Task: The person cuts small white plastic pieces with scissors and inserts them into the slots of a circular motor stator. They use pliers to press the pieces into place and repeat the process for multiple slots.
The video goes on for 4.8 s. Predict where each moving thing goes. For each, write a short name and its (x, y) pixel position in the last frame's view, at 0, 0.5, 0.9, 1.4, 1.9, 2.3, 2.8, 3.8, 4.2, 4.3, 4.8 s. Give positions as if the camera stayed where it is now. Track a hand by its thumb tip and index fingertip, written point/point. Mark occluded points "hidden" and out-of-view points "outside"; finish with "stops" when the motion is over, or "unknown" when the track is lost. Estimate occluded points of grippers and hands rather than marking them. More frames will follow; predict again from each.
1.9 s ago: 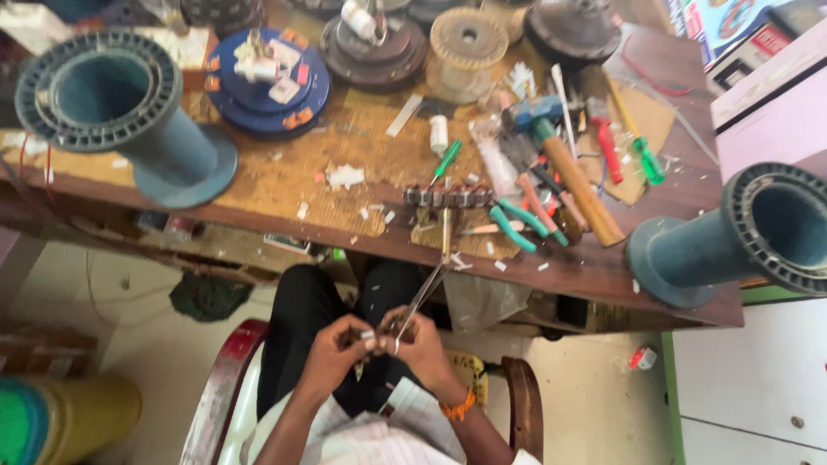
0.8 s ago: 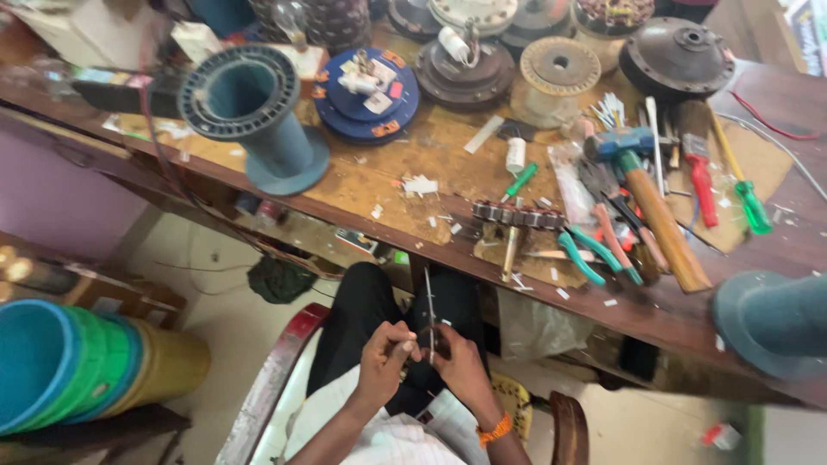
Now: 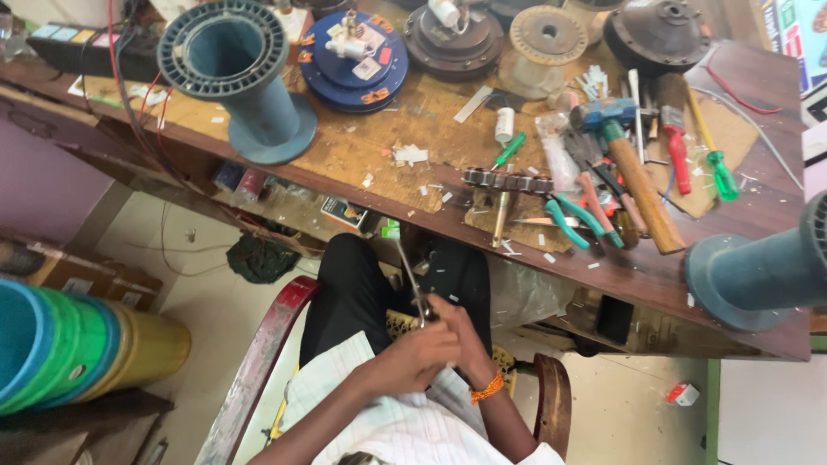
metal scissors: (413, 284) (429, 272) (425, 275) (397, 299) (392, 311) (394, 308) (386, 313) (458, 281) (464, 273) (470, 272) (474, 271)
small white plastic piece: hidden (527, 351) (532, 376) (519, 406) (508, 386) (508, 384) (480, 334) (429, 243) (443, 233) (458, 221) (459, 231)
left hand: (441, 367)/(450, 365) (518, 360)/(532, 339) (525, 384)/(535, 378) (513, 414)/(518, 406) (493, 391)/(526, 378) (501, 387)/(520, 380) (496, 379)/(515, 368) (424, 244)/(427, 228) (440, 229)/(443, 221) (450, 220)/(453, 212) (455, 227)/(457, 219)
right hand: (423, 327)/(419, 304) (422, 310)/(444, 281) (423, 309)/(433, 289) (422, 325)/(416, 301) (412, 336)/(408, 310) (422, 335)/(417, 305) (421, 333)/(417, 311) (447, 313)/(450, 294) (451, 307)/(455, 290) (454, 306)/(458, 289) (458, 307)/(462, 289)

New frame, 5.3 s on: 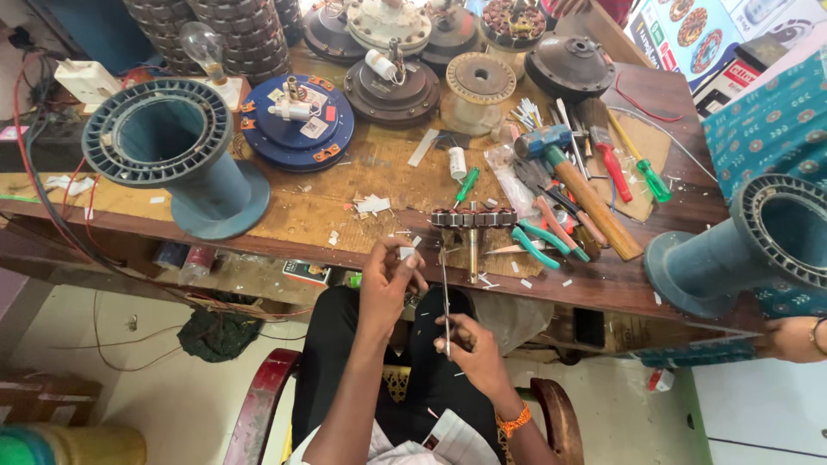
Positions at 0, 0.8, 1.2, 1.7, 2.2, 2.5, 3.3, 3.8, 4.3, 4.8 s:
metal scissors: (446, 302) (443, 304) (441, 303) (439, 306) (434, 310) (428, 316) (414, 321) (413, 321) (416, 325) (428, 325)
small white plastic piece: (407, 253) (424, 277) (405, 270) (398, 258) (402, 267) (416, 273) (562, 387) (600, 451) (495, 363) (409, 292)
left hand: (414, 257)/(412, 248) (433, 280)/(430, 276) (418, 269)/(416, 265) (406, 259)/(409, 249) (413, 274)/(406, 251) (430, 287)/(426, 269) (564, 409)/(577, 391) (587, 464)/(603, 464) outside/(551, 459) (403, 292)/(406, 283)
right hand: (437, 342)/(438, 324) (435, 346)/(435, 326) (434, 347)/(435, 327) (433, 348)/(434, 328) (429, 351)/(430, 331) (424, 357)/(429, 336) (413, 362)/(414, 338) (414, 364)/(415, 343) (418, 366)/(419, 346) (425, 365)/(424, 344)

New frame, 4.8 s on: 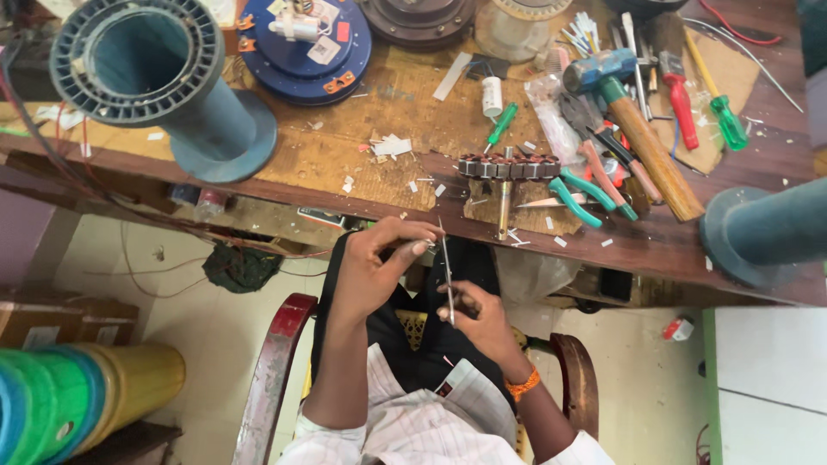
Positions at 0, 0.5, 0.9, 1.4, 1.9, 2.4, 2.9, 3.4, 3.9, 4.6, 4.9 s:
metal scissors: (447, 273) (491, 264) (483, 278) (485, 277) (482, 275) (483, 271) (494, 265) (498, 271) (509, 273) stops
small white plastic piece: (430, 244) (463, 221) (472, 236) (475, 243) (470, 240) (465, 236) (443, 207) (454, 213) (463, 218) (474, 235) (485, 238)
left hand: (423, 243)/(427, 234) (455, 220)/(453, 211) (467, 227)/(469, 222) (472, 235)/(472, 231) (467, 230)/(467, 229) (461, 224)/(462, 223) (438, 209)/(433, 194) (445, 212)/(447, 210) (457, 221)/(461, 201) (465, 236)/(475, 227) (476, 243)/(485, 234)
right hand: (442, 312)/(443, 291) (475, 336)/(464, 304) (473, 352)/(461, 314) (470, 349)/(463, 314) (473, 340)/(463, 313) (477, 329)/(467, 311) (468, 312)/(466, 285) (470, 317)/(474, 282) (474, 312)/(481, 278) stops

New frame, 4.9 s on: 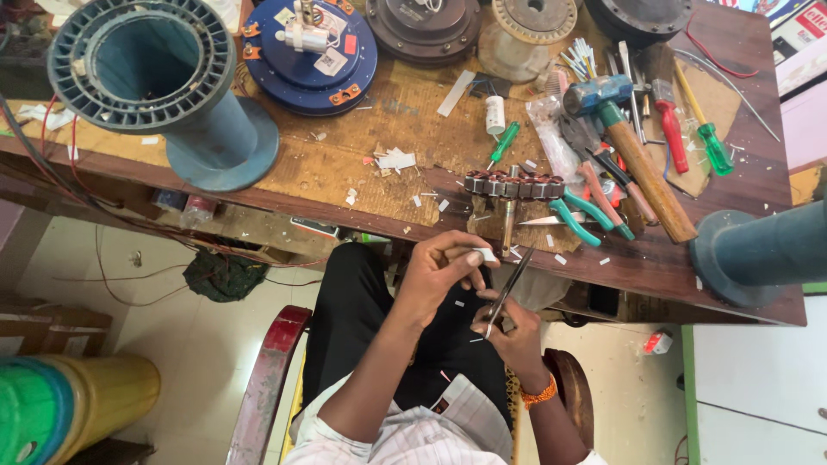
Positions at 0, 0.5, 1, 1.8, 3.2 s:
metal scissors: (507, 291) (485, 288) (472, 286) (460, 292) (461, 309)
small white plastic piece: (485, 254) (481, 252) (464, 254) (462, 253) (455, 261)
left hand: (476, 258)/(485, 250) (472, 248)/(478, 247) (456, 248)/(459, 249) (454, 251)/(456, 245) (449, 261)/(451, 252)
right hand: (472, 323)/(482, 294) (463, 324)/(466, 294) (467, 317)/(472, 290) (449, 322)/(454, 298) (447, 368)/(442, 339)

